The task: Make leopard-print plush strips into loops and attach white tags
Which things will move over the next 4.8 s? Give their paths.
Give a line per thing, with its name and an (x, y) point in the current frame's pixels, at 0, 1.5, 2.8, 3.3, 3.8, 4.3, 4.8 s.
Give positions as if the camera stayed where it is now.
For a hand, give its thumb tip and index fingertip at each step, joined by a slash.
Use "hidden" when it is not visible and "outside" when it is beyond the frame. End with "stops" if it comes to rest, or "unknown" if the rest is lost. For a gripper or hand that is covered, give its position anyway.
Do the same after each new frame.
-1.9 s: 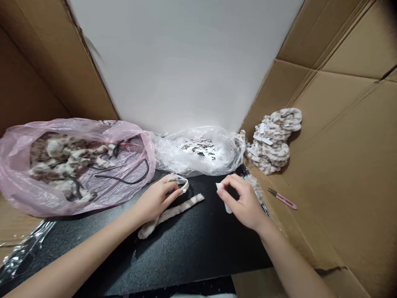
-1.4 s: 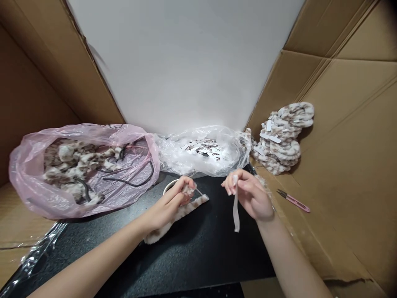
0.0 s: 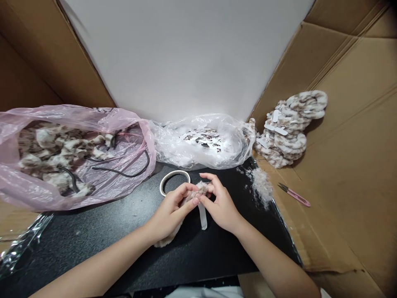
leopard-print plush strip: (183, 214) (189, 207) (193, 204) (198, 203) (199, 205) (191, 200) (185, 202)
piece of white tape: (202, 213) (223, 248) (203, 188) (205, 188) (206, 190) (203, 192) (196, 200)
left hand: (199, 196)/(201, 195) (206, 236)/(218, 238) (198, 208)/(200, 208) (200, 212)/(208, 208) (198, 208)/(202, 211) (201, 207)/(199, 214) (197, 200)/(193, 197)
right hand: (197, 196)/(199, 177) (203, 227)/(209, 232) (196, 198)/(199, 203) (200, 193)/(201, 200) (197, 200)/(199, 202) (197, 204)/(204, 208) (195, 204)/(194, 208)

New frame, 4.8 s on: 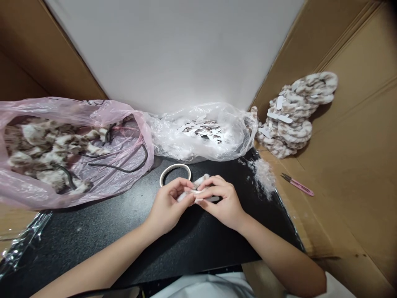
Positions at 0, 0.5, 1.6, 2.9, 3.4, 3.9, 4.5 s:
leopard-print plush strip: (186, 195) (177, 208) (174, 209) (189, 191) (191, 196) (187, 196) (185, 194)
left hand: (198, 194)/(194, 191) (197, 191)/(197, 189) (197, 195)/(194, 194) (195, 207)/(200, 211) (200, 197)/(201, 201) (199, 195)/(199, 201) (200, 195)/(200, 195)
right hand: (197, 198)/(195, 202) (202, 196)/(197, 204) (195, 199)/(193, 207) (198, 198)/(204, 188) (201, 191)/(206, 186) (202, 190)/(206, 188) (201, 195)/(203, 199)

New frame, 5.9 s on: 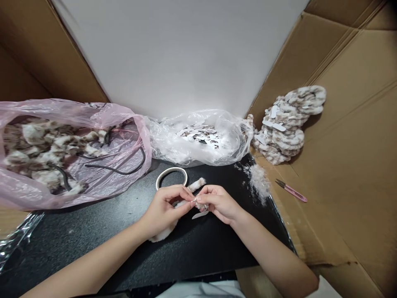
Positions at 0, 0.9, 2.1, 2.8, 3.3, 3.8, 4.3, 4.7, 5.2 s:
leopard-print plush strip: (177, 214) (174, 217) (166, 211) (188, 216) (188, 214) (189, 216) (188, 219) (185, 221) (183, 214)
left hand: (196, 204)/(194, 208) (193, 201)/(195, 205) (171, 195)/(189, 188) (175, 175)/(178, 194) (192, 198)/(192, 190) (192, 198)/(195, 188) (193, 194)/(194, 184) (188, 192)/(196, 187) (183, 189)/(178, 195)
right hand: (194, 200)/(200, 200) (194, 203)/(199, 198) (180, 207)/(160, 224) (211, 176)/(204, 179) (198, 196)/(196, 203) (199, 193)/(198, 194) (197, 190)/(197, 190) (193, 189)/(195, 190) (193, 192)/(193, 192)

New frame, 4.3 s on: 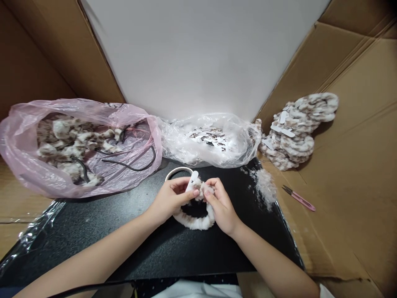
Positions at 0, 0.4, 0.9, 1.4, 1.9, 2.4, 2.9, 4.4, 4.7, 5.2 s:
leopard-print plush strip: (195, 217) (193, 218) (191, 211) (191, 218) (191, 216) (197, 229) stops
white tape roll: (180, 177) (180, 177) (180, 177) (180, 177) (180, 177) (178, 178) (192, 181) (176, 173) (172, 177) (167, 183)
left hand: (201, 193)/(201, 184) (196, 191)/(204, 187) (192, 187)/(187, 193) (195, 186)/(190, 193) (192, 180)/(187, 184) (184, 191)/(182, 187) (191, 195)/(189, 197) (182, 185)/(177, 191) (182, 179)/(167, 191) (181, 179)/(162, 193)
right hand: (205, 190)/(204, 190) (201, 189)/(203, 190) (201, 191)/(200, 191) (193, 201)/(196, 195) (194, 202)/(195, 189) (207, 203)/(215, 209) (202, 192)/(206, 184) (187, 191)/(196, 185) (190, 186)/(195, 189) (199, 194)/(200, 201)

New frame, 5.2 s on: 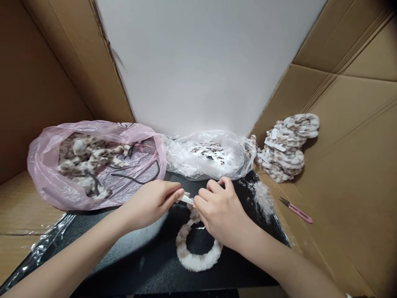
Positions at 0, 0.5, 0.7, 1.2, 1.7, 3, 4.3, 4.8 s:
leopard-print plush strip: (198, 243) (198, 243) (198, 243) (200, 241) (202, 224) (195, 230) stops
white tape roll: (174, 194) (165, 185) (160, 194) stops
piece of white tape: (188, 199) (205, 201) (226, 178) (205, 176) (241, 179) (224, 181) (208, 220) (213, 222)
left hand: (185, 190)/(169, 203) (168, 185)/(155, 196) (173, 201)/(166, 208) (194, 224)/(186, 231) (203, 203)/(204, 200) (201, 215)/(203, 224) (204, 212)/(206, 206) (206, 213)/(210, 209)
right hand: (201, 204)/(202, 210) (215, 209)/(218, 218) (224, 203)/(225, 182) (192, 204)/(197, 174) (207, 203)/(226, 173) (210, 210)/(223, 179) (204, 212)/(209, 225) (203, 210)/(217, 225)

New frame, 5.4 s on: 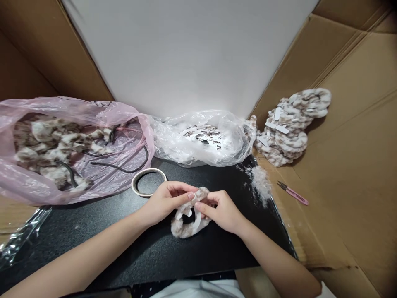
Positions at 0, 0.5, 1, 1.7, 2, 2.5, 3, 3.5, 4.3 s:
leopard-print plush strip: (189, 219) (202, 220) (203, 216) (199, 218) (193, 222) (185, 225) (185, 225) (178, 219) (202, 209)
piece of white tape: (197, 217) (197, 224) (196, 190) (194, 191) (195, 191) (193, 200) (196, 192) (192, 202) (196, 203)
left hand: (197, 197)/(200, 195) (202, 206)/(210, 208) (199, 205)/(202, 209) (199, 211)/(198, 218) (199, 204)/(189, 201) (200, 205)/(188, 214) (199, 206)/(188, 214) (195, 202)/(187, 211) (190, 204)/(193, 205)
right hand: (195, 207)/(198, 215) (197, 198)/(197, 202) (196, 196)/(201, 181) (193, 198)/(202, 183) (192, 200)/(201, 185) (200, 206)/(199, 200) (194, 202)/(205, 193) (199, 206)/(200, 204) (195, 192)/(197, 195)

